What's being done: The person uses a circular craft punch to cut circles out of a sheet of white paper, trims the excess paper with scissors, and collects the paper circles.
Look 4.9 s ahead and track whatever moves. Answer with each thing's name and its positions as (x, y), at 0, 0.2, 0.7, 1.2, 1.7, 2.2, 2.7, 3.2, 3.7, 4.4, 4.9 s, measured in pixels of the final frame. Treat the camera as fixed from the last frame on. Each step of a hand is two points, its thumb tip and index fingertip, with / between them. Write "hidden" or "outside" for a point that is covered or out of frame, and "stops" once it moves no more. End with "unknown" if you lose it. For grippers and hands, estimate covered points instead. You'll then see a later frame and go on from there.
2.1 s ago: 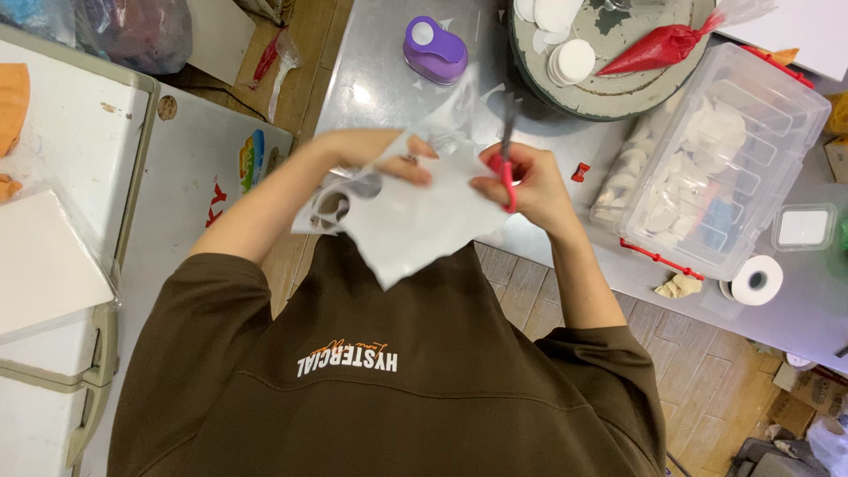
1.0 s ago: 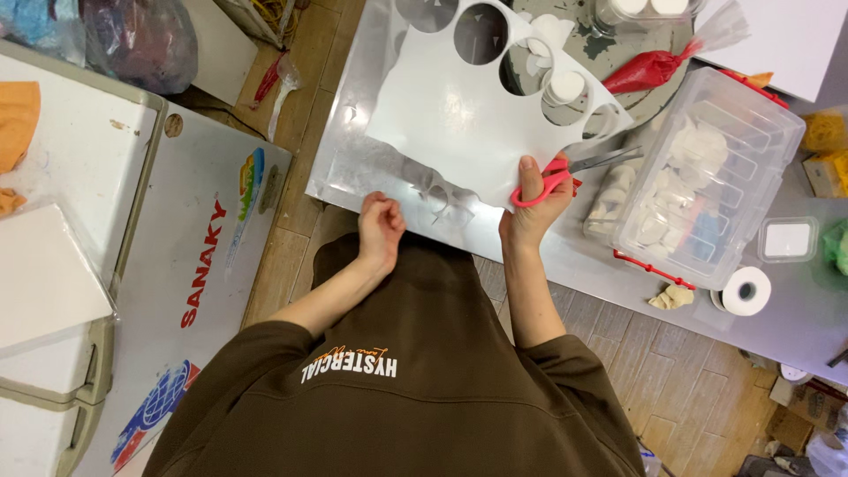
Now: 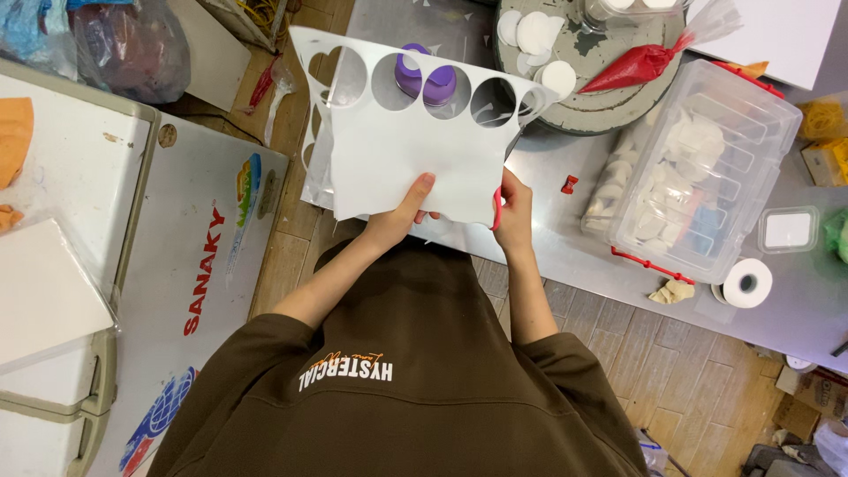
white paper sheet: (419, 148) (419, 149) (391, 135) (392, 135) (402, 140) (395, 142) (400, 145) (401, 144) (420, 159) (433, 194) (428, 189)
red-handled scissors: (500, 201) (500, 199) (502, 208) (494, 208) (488, 207) (487, 204) (487, 204) (485, 200) (483, 186) (485, 179) (495, 177)
white paper strip with holes: hidden hidden hidden hidden hidden hidden hidden hidden hidden (454, 101) (425, 92)
left hand: (431, 176)/(438, 195) (431, 178)/(438, 199) (395, 160)/(397, 170) (394, 161)/(396, 169) (406, 171)/(404, 179) (400, 170)/(401, 178) (405, 173)/(405, 182) (407, 174)/(405, 183) (422, 191)/(418, 203) (427, 215)/(419, 225) (423, 209)/(417, 218)
right hand: (479, 185)/(479, 170) (482, 181)/(480, 166) (496, 241)/(479, 206) (480, 237)/(486, 222) (486, 237)/(472, 219) (482, 239)/(484, 219) (483, 240)/(486, 222) (468, 230)/(493, 220) (475, 215)/(471, 198) (472, 205)/(484, 194) (465, 205)/(470, 188)

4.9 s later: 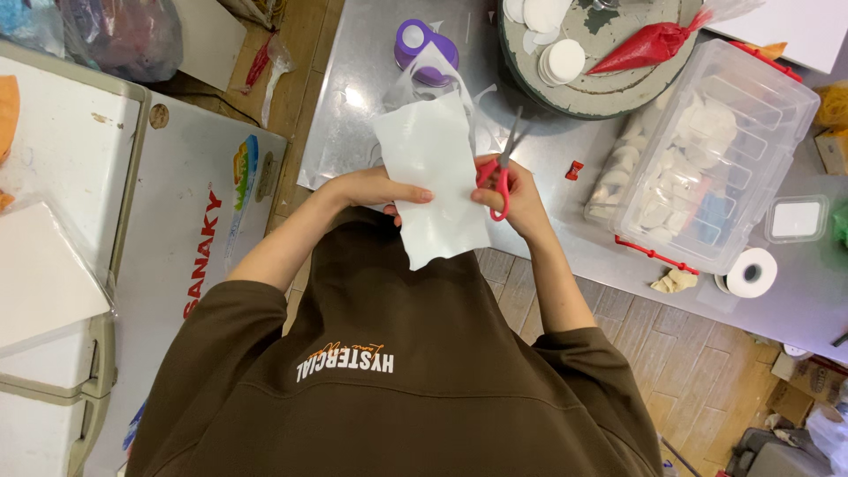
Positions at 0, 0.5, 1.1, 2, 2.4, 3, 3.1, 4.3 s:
white paper sheet: (433, 178) (440, 196) (457, 215) (542, 229) (459, 211) (280, 221) (265, 218) (334, 162)
red-handled scissors: (502, 166) (493, 193) (486, 207) (589, 233) (505, 199) (308, 199) (290, 195) (420, 178)
white paper strip with holes: (431, 77) (437, 107) (440, 86) (439, 176) (342, 134) outside outside hidden
left hand: (428, 198)/(421, 207) (372, 111)/(450, 136) (440, 122)/(447, 134) (453, 191)/(461, 183) (352, 155)/(353, 146) outside outside (318, 163)/(332, 163)
right hand: (471, 194)/(476, 177) (466, 211)/(472, 191) (486, 218)/(481, 196) (560, 246)/(573, 225) (474, 221)/(489, 205) (297, 224)/(306, 212) (282, 222)/(289, 210) (381, 200)/(406, 161)

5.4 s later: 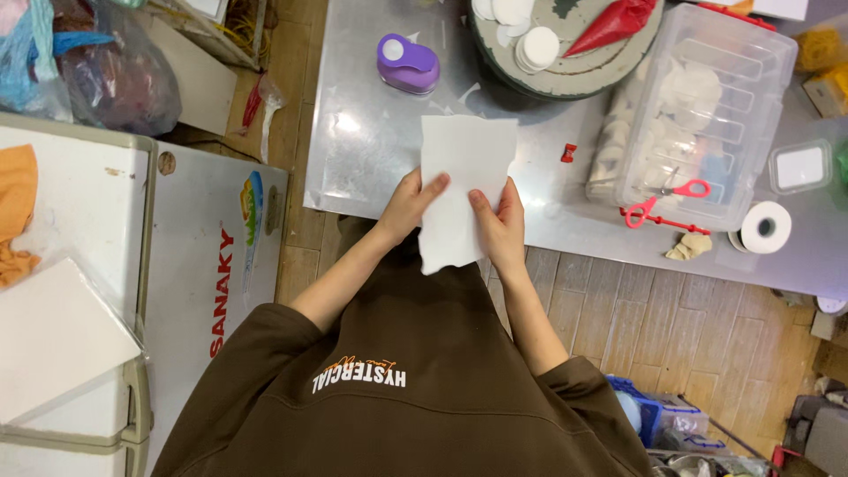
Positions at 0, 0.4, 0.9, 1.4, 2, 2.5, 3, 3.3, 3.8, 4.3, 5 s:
white paper sheet: (464, 188) (464, 184) (477, 164) (468, 171) (441, 184) (439, 185) (440, 185) (444, 184) (447, 156) stops
purple craft punch: (407, 64) (407, 64) (413, 80) (418, 146) (427, 149) (427, 139) (427, 142) (426, 143) (428, 155) stops
left hand: (446, 177)/(455, 170) (445, 166)/(458, 172) (412, 111)/(422, 79) (422, 172)/(425, 145) (441, 127)/(434, 118) (433, 118)/(427, 121) (422, 120)/(422, 132) (429, 120)/(426, 120) (435, 119)/(424, 84) (427, 123)/(429, 85) (427, 130)/(428, 94)
right hand: (473, 190)/(478, 176) (477, 197)/(481, 177) (491, 171)/(494, 155) (487, 175)/(491, 160) (452, 187)/(460, 161) (452, 185)/(460, 160) (453, 185)/(460, 167) (462, 210)/(466, 201) (460, 186)/(468, 179) (462, 181)/(470, 173) (464, 197)/(466, 194)

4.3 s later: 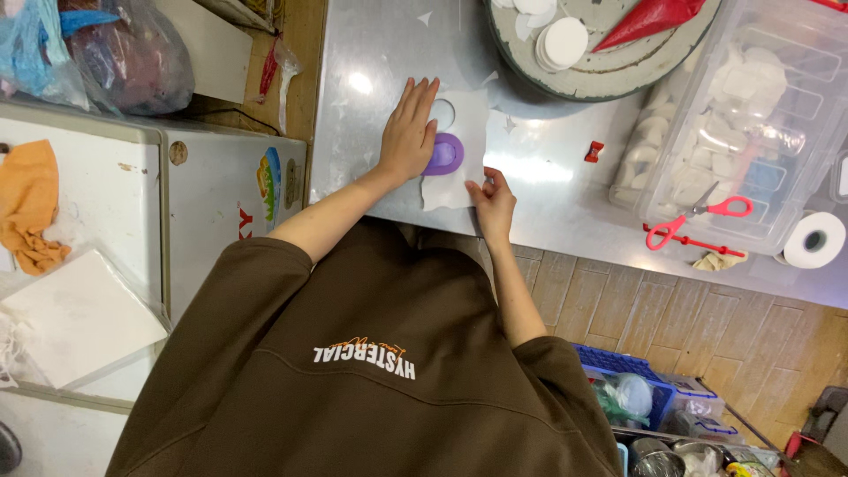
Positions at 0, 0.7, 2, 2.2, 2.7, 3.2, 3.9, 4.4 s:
white paper sheet: (457, 150) (455, 150) (451, 135) (448, 128) (520, 179) (506, 190) (489, 176) (481, 172)
purple craft punch: (436, 154) (434, 156) (438, 150) (435, 153) (443, 163) (426, 171) (436, 162) (437, 157)
left hand: (432, 122)/(433, 81) (431, 128)/(433, 89) (425, 127)/(435, 91) (431, 127)/(425, 86) (455, 134)/(443, 85) (510, 186)/(510, 196) (456, 136)/(449, 117) (446, 127)/(448, 113)
right hand: (469, 183)/(479, 173) (472, 197)/(474, 193) (469, 168)/(474, 163) (469, 165)/(472, 162) (567, 188)/(570, 183) (566, 185)/(596, 154) (485, 202)/(492, 196) (479, 200)/(485, 195)

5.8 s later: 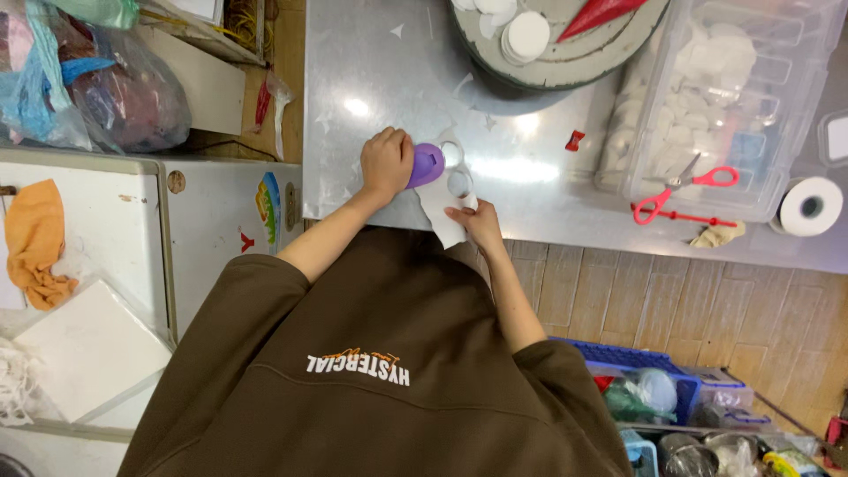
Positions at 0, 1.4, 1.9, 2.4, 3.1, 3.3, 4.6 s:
white paper sheet: (447, 189) (455, 147) (429, 154) (430, 150) (441, 164) (442, 142) (435, 122)
left hand: (409, 136)/(407, 141) (416, 127)/(412, 119) (416, 123)/(412, 113) (417, 123)/(412, 118) (417, 135)/(412, 132) (420, 135)/(417, 121) (417, 136)/(416, 127)
right hand: (448, 210)/(454, 204) (471, 168)/(481, 163) (430, 175)/(451, 154) (432, 176)/(447, 153) (452, 207)/(456, 198) (453, 189)/(460, 182) (446, 178)/(457, 168)

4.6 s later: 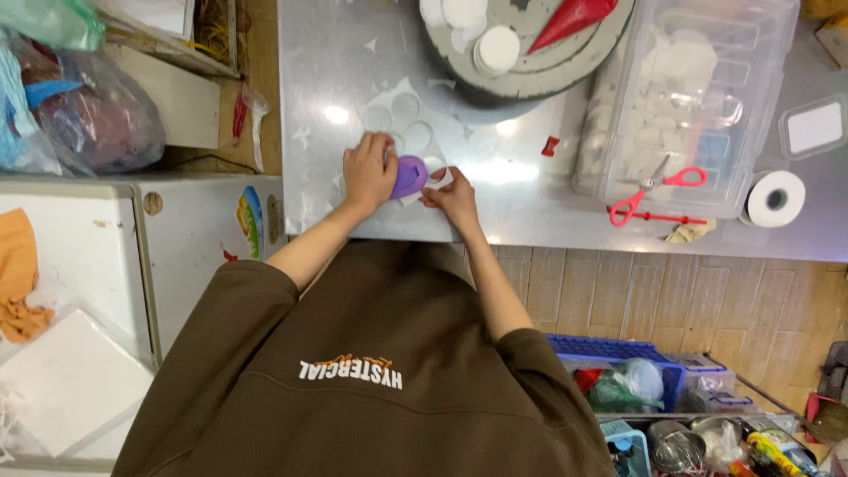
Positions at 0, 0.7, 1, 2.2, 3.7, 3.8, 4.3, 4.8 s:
white paper sheet: (407, 139) (446, 143) (410, 157) stops
purple craft punch: (401, 175) (394, 199) (388, 186) (311, 139) (278, 164) stops
bunch of white paper circles: hidden hidden hidden (388, 177) (396, 145) (405, 144) (407, 145) (415, 159)
left hand: (393, 151)/(391, 142) (408, 215)/(405, 186) (394, 184)/(382, 162) (321, 143)/(304, 117) (370, 151)/(356, 127) (375, 150)/(359, 125) (365, 146)/(359, 112) (399, 160)/(396, 159)
right hand: (425, 189)/(435, 179) (477, 169)/(482, 160) (494, 177)/(513, 160) (386, 183)/(396, 170) (430, 153)/(435, 148) (446, 151)/(451, 146) (458, 151)/(460, 145) (443, 161)/(444, 155)

